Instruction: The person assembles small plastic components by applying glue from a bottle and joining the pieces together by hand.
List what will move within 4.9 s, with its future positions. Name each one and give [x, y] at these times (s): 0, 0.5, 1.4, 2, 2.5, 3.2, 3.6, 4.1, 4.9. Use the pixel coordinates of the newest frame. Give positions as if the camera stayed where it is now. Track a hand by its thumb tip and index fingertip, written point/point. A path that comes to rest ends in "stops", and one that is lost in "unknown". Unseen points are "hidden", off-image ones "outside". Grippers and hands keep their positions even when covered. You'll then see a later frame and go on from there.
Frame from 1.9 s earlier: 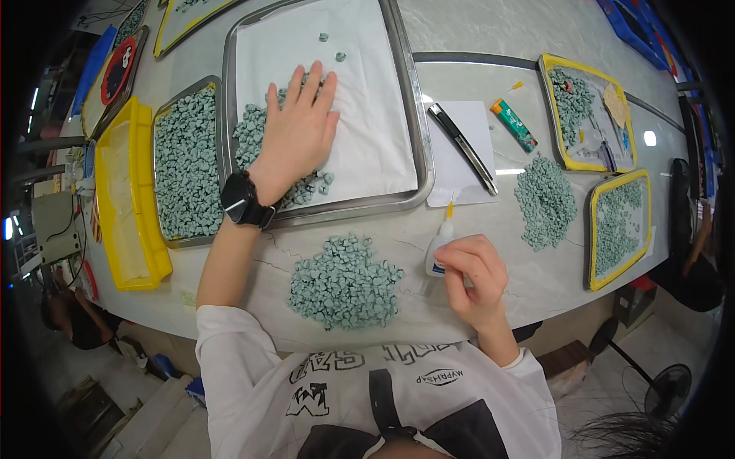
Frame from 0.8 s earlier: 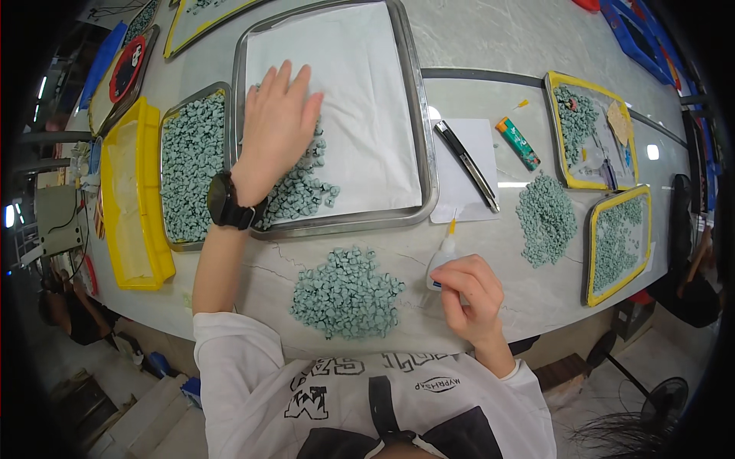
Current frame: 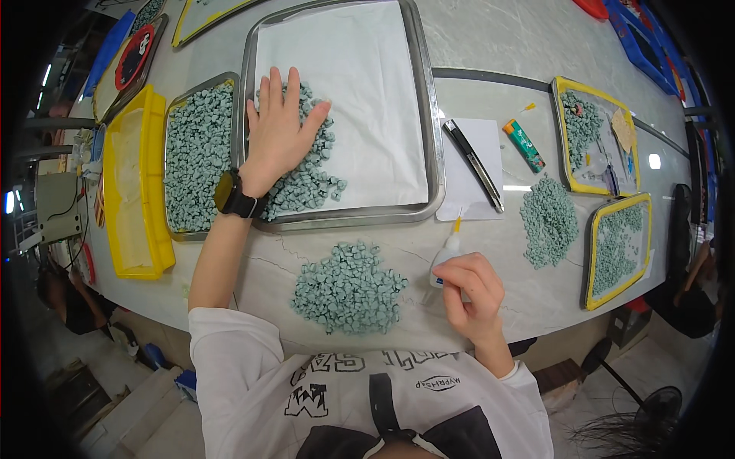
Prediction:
glue bottle with yellow nozzle: [447, 257] [447, 257] [447, 257] [447, 257] [447, 257] [447, 257] [455, 277] [456, 318] [445, 313]
heap of green plastic pieces: [299, 163] [300, 160] [277, 136] [289, 133] [290, 148] stops
left hand: [326, 109]/[290, 72] [327, 106]/[286, 69] [340, 172]/[335, 121] [334, 188]/[328, 128] [351, 228]/[348, 206] [376, 264]/[392, 239] [372, 253]/[383, 239] [386, 290]/[399, 271] [391, 294]/[401, 267]

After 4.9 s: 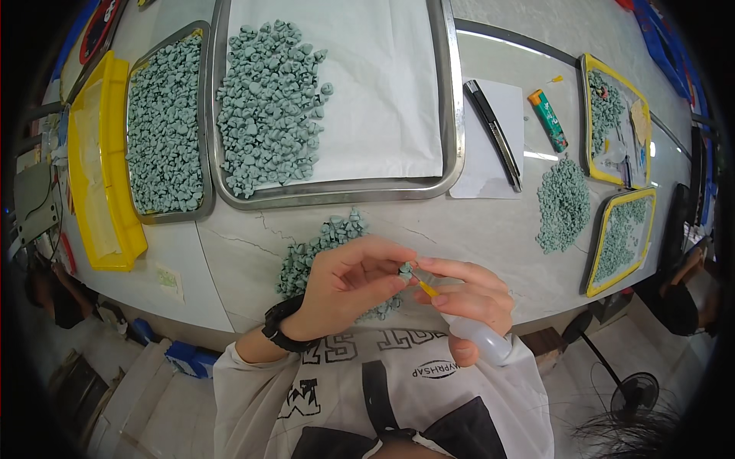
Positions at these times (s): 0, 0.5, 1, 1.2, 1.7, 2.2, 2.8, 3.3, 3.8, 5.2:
glue bottle with yellow nozzle: [473, 332] [473, 331] [494, 335] [466, 256] [480, 238] stops
small green plastic piece: [405, 271] [405, 271] [406, 271] [396, 270] [403, 272] [405, 276] [407, 282] [409, 286] [402, 276] [332, 122]
left hand: [394, 284]/[408, 255] [392, 283]/[405, 256] [395, 285]/[408, 259] [380, 283]/[394, 258] [385, 282]/[398, 259] [397, 311]/[418, 283] [393, 294]/[408, 268] [396, 294]/[410, 274] [387, 283]/[401, 265] [337, 222]/[334, 186]
right hand: [461, 351]/[438, 299] [457, 348]/[438, 299] [463, 347]/[458, 301] [468, 253]/[460, 222] [546, 219]/[551, 216] [417, 288]/[425, 280] [425, 282]/[431, 277] [419, 286]/[423, 282] [409, 281]/[418, 273] [420, 277]/[424, 266]

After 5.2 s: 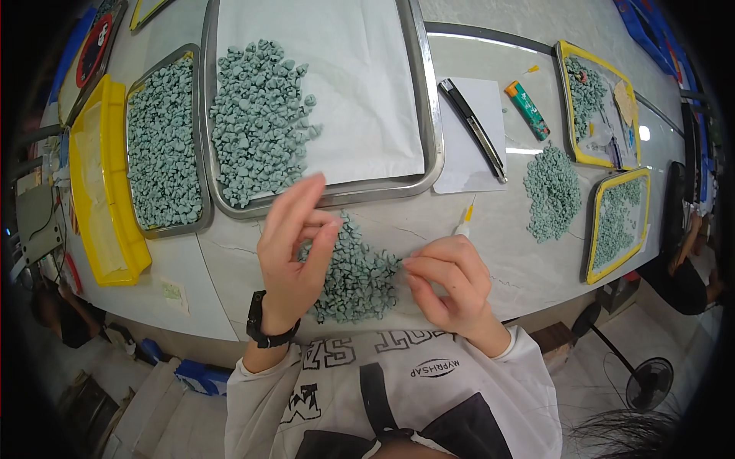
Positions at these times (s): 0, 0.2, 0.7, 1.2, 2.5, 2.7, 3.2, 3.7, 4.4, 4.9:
glue bottle with yellow nozzle: [463, 229] [463, 229] [453, 283] [454, 301] [464, 325] [465, 325] [467, 325] [456, 226] stops
small green plastic piece: [314, 131] [317, 101] stops
small green plastic piece: hidden hidden hidden hidden [400, 275] [400, 276] [400, 276] [390, 272] [406, 292] [407, 294]
left hand: [325, 224]/[320, 190] [338, 233]/[344, 215] [351, 236]/[359, 228] [348, 234]/[357, 211] [392, 288]/[400, 264] [394, 289]/[400, 265] [394, 289]/[400, 264] [381, 283]/[392, 262] [395, 304]/[409, 279] [395, 306]/[414, 276]
right hand: [411, 273]/[412, 260] [458, 286]/[477, 234] [423, 292]/[438, 256] [406, 308]/[436, 258] [451, 348]/[427, 302] [451, 347]/[426, 300] [454, 340]/[433, 299] [505, 223]/[504, 208] [532, 200]/[537, 198] [526, 220]/[533, 221]

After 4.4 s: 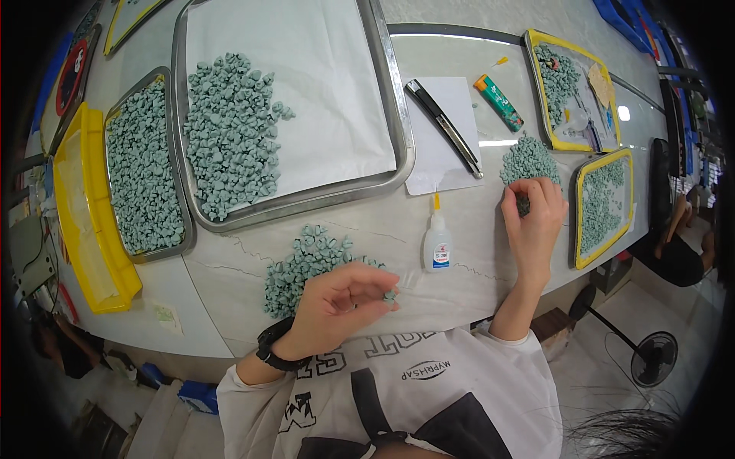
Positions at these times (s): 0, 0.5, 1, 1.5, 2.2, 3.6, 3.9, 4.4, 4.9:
small green plastic piece: [389, 296] [391, 297] [395, 303] [393, 301] [378, 284] [376, 278] [375, 275] [378, 279] [286, 141]
left hand: [380, 308]/[392, 283] [381, 310]/[396, 279] [385, 313]/[399, 270] [387, 315]/[400, 269] [372, 298]/[382, 272] [364, 283]/[374, 267] [365, 284]/[377, 265] [362, 286]/[373, 267] [308, 243]/[307, 228]
right hand: [512, 193]/[516, 190] [506, 213]/[513, 214] [402, 280]/[402, 269] [401, 287]/[398, 273] [398, 296]/[403, 288] [387, 279]/[390, 274] [388, 278]/[391, 272] [388, 281]/[389, 272] [439, 284]/[459, 238]

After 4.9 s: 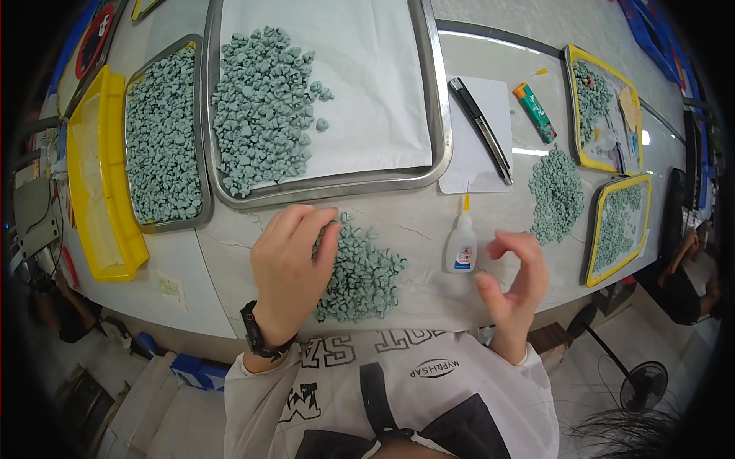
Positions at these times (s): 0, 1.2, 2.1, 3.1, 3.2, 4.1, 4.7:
glue bottle with yellow nozzle: [462, 244] [477, 332] [470, 328] [469, 275] [463, 251] [439, 233] [439, 233]
left hand: [334, 229]/[335, 213] [395, 284]/[410, 268] [396, 287]/[406, 257] [387, 282]/[394, 259] [383, 280]/[390, 260] [393, 294]/[398, 267] [393, 295]/[399, 268]
right hand: [462, 285]/[488, 241] [449, 365]/[445, 299] [444, 341]/[424, 295] [452, 262]/[456, 237] [470, 242]/[465, 220] [541, 196]/[544, 195] [536, 201]/[539, 200]

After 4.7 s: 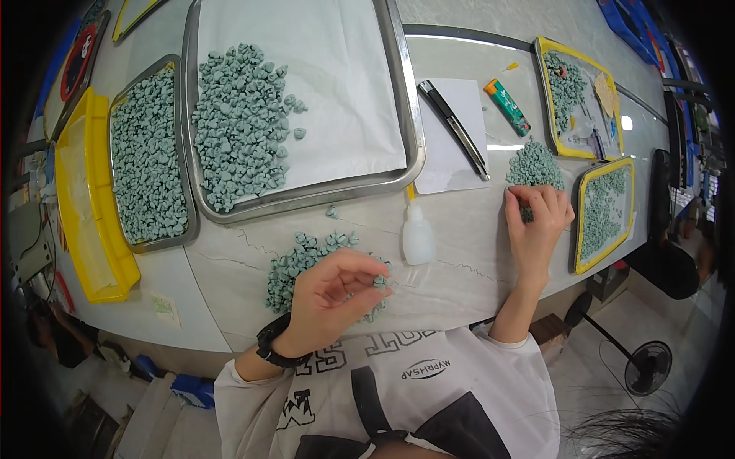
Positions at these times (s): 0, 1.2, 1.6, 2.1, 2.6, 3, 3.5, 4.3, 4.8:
glue bottle with yellow nozzle: [418, 236] [418, 236] [418, 236] [418, 236] [418, 236] [421, 247] [469, 245] [474, 167] [461, 169]
black and silver utility knife: [456, 129] [456, 129] [456, 129] [456, 129] [456, 129] [456, 129] [456, 129] [445, 112] [437, 114]
small green plastic piece: [380, 282] [383, 279] [379, 279] [384, 283] [311, 127] [326, 99] stops
left hand: [378, 297]/[381, 271] [375, 291]/[388, 266] [372, 288]/[384, 265] [373, 288]/[384, 273] [327, 237]/[325, 203] [330, 232]/[345, 215] [327, 232]/[338, 213] [325, 230]/[327, 213] [325, 229]/[328, 214]
right hand: [515, 194]/[518, 192] [403, 288]/[400, 274] [403, 290]/[393, 277] [396, 284]/[402, 276] [416, 277]/[432, 238] [421, 278]/[411, 232] [444, 241]/[463, 212] [459, 164]/[466, 137] [449, 165]/[457, 137]

